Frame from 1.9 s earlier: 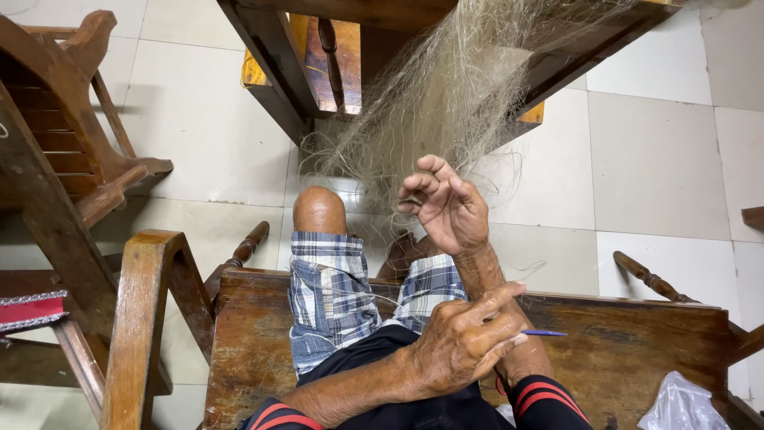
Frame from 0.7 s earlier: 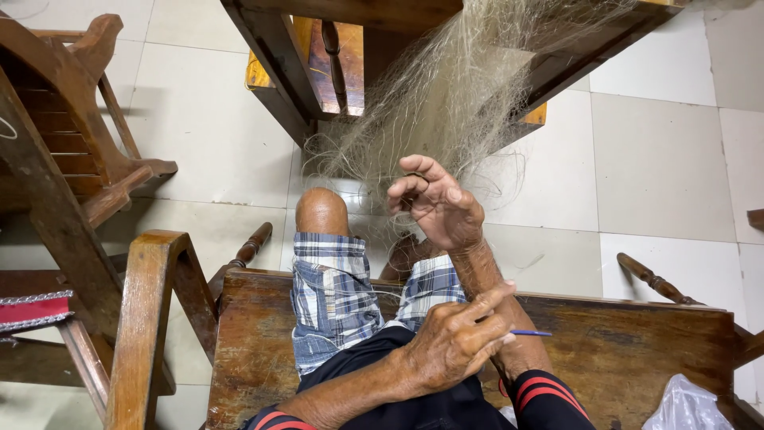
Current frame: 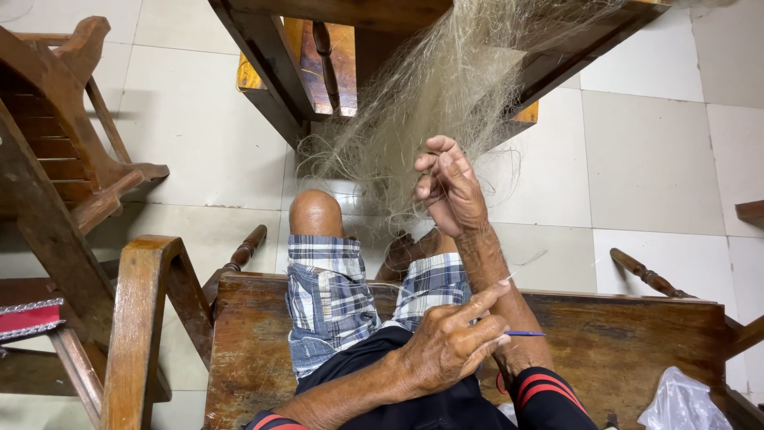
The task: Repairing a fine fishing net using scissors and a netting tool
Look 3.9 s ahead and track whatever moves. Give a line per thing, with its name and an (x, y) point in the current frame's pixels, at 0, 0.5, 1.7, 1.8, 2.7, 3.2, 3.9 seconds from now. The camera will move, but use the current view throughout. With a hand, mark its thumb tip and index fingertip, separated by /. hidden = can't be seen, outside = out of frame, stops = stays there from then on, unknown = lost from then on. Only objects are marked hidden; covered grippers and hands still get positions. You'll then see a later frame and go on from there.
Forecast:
blue netting needle: (509, 333) (514, 345) (514, 344) (514, 344) (495, 336) (476, 342) (592, 305)
fine translucent fishing net: (432, 98) (435, 94) (433, 90) (433, 90) (431, 91) (430, 89) (443, 83)
left hand: (506, 333)/(498, 331) (509, 347)/(499, 343) (511, 347)/(507, 340) (508, 346)/(508, 340) (493, 338)/(491, 331) (475, 347)/(476, 335) (553, 302)/(562, 302)
right hand: (443, 156)/(431, 145) (451, 157)/(443, 144) (447, 119)/(441, 119) (447, 120)/(439, 119) (438, 126)/(436, 130) (437, 125)/(436, 128) (421, 104)/(416, 105)

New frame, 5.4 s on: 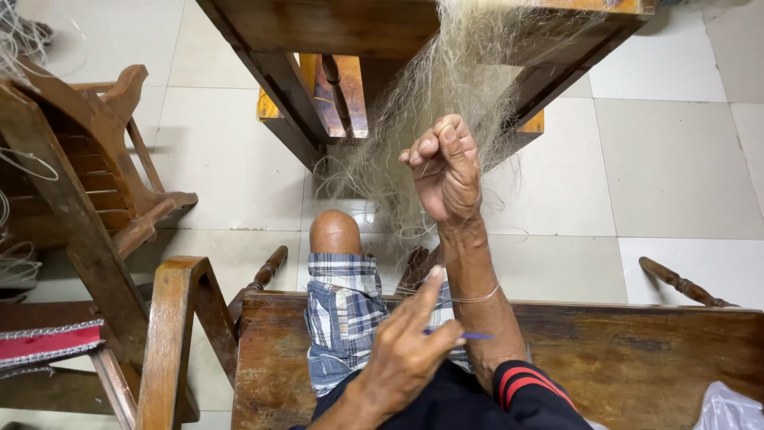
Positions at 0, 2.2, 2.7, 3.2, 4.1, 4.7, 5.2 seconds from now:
blue netting needle: (458, 336) hidden hidden hidden (430, 119) (412, 114) (409, 118)
fine translucent fishing net: (444, 96) (458, 87) (454, 87) (452, 89) (460, 82) (456, 88) (456, 91)
left hand: (471, 333)/(450, 332) (355, 58)/(341, 76) unknown
right hand: (445, 130)/(441, 132) (451, 114)/(444, 118) (453, 113)/(447, 120) (457, 120)/(457, 125) (459, 126)/(456, 126) (460, 125)/(456, 126) (456, 129)/(452, 134)

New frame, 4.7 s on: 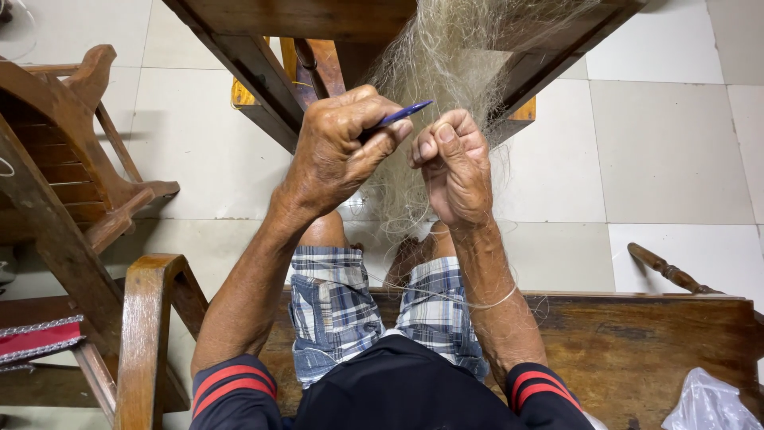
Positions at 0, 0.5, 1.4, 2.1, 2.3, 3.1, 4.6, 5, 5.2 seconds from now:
blue netting needle: (389, 119) (385, 125) (402, 150) (409, 151) (406, 155) (324, 206) (329, 101) (277, 84) (257, 89)
fine translucent fishing net: (439, 86) (439, 89) (436, 89) (435, 89) (435, 90) (432, 95) (421, 92) stops
left hand: (405, 123)/(409, 132) (408, 120)/(411, 128) (415, 140)/(417, 148) (420, 150)/(417, 158) (420, 153)/(420, 161) (319, 212)/(344, 198) (323, 116)/(337, 90) (272, 99)/(286, 70) (206, 77)/(279, 65)
right hand: (443, 126)/(439, 128) (439, 131)/(435, 136) (433, 130)/(431, 139) (431, 131)/(431, 134) (434, 137)/(432, 138) (449, 138)/(444, 137) (465, 142)/(461, 136) stops

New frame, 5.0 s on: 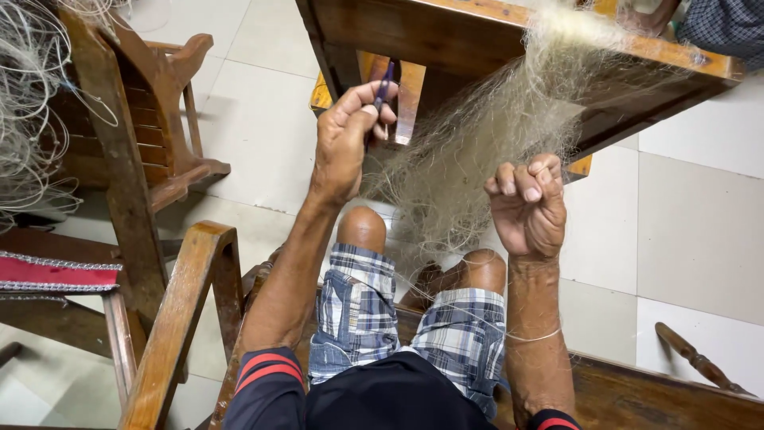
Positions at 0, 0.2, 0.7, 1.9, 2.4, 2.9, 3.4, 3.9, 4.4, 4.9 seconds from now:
blue netting needle: (382, 93) (367, 94) (330, 43) hidden (491, 134) (491, 143) (499, 163) (505, 176) (539, 309) hidden
fine translucent fishing net: (501, 129) (502, 130) (504, 132) (542, 126) (540, 122) (537, 119) (530, 118) (516, 120) (502, 129) (497, 132)
left hand: (375, 105)/(392, 83) (332, 75)/(389, 78) (344, 53)/(352, 79) (523, 141)/(509, 153) (520, 161)/(510, 159) (519, 165)/(504, 162) (529, 193)/(522, 181) (529, 200)/(530, 201) (551, 342)/(559, 344) (594, 425)/(591, 424)
right hand: (542, 172)/(538, 170) (538, 174)/(536, 174) (534, 175)/(536, 173) (542, 175)/(536, 177) (531, 175)/(529, 177) (526, 182)/(522, 184) (524, 178)/(519, 180) (523, 182)/(512, 183) (516, 183)/(511, 185) (514, 184)/(509, 185)

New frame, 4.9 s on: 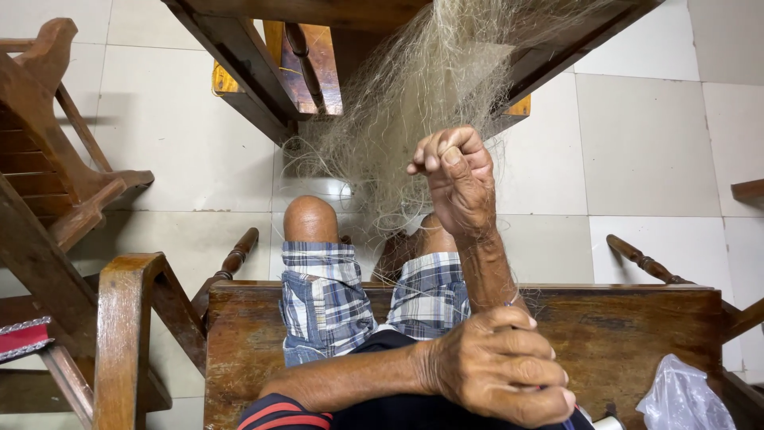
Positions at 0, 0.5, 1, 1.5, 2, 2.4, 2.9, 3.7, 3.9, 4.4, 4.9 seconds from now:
blue netting needle: hidden hidden hidden hidden hidden (500, 420) (389, 228) (425, 103) (384, 138) (407, 129) (414, 138)
fine translucent fishing net: (420, 96) (414, 98) (412, 97) (406, 105) (402, 103) (406, 98) (426, 90) (451, 73) (433, 79) (436, 66) (449, 61)
left hand: (565, 399)/(562, 398) outside/(574, 428) (566, 429)/(584, 425) outside outside (496, 419)/(496, 427) (389, 235)/(402, 219) (413, 88)/(412, 94) (377, 129)/(375, 125) (401, 107)/(393, 126) (420, 114)/(407, 134)
right hand: (449, 153)/(445, 153) (448, 148)/(446, 149) (446, 141)/(445, 142) (436, 137)/(436, 139) (435, 134)/(436, 137) (440, 133)/(443, 133) (461, 140)/(461, 139) (464, 144)/(464, 147) (442, 148)/(444, 154) (430, 156)/(432, 156) (441, 158)/(446, 158)

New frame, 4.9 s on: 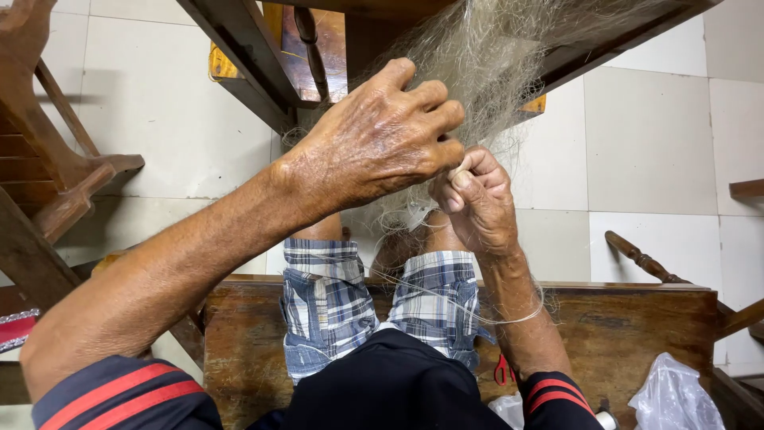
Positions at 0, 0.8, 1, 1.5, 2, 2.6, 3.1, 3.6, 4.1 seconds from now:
blue netting needle: (431, 161) (439, 172) (439, 168) (453, 196) (447, 199) (437, 170) (465, 224) (483, 389) (451, 392)
fine translucent fishing net: (472, 74) (483, 72) (480, 66) (470, 72) (463, 78) (453, 84) (437, 96) (434, 102) (430, 100)
left hand: (439, 134)/(424, 156) (440, 151)/(437, 155) (445, 146)/(431, 151) (461, 184)/(452, 177) (461, 166)/(447, 174) (461, 201)/(464, 193) (484, 253)/(491, 257) (476, 360)/(477, 362) (448, 390)/(456, 379)
right hand: (458, 178)/(462, 178) (456, 177)/(456, 177) (454, 177)/(455, 183) (456, 180)/(448, 172) (455, 175)/(441, 169) (460, 177)/(453, 181) (454, 195)/(450, 196) (451, 193)/(449, 193) (464, 192)/(462, 192)

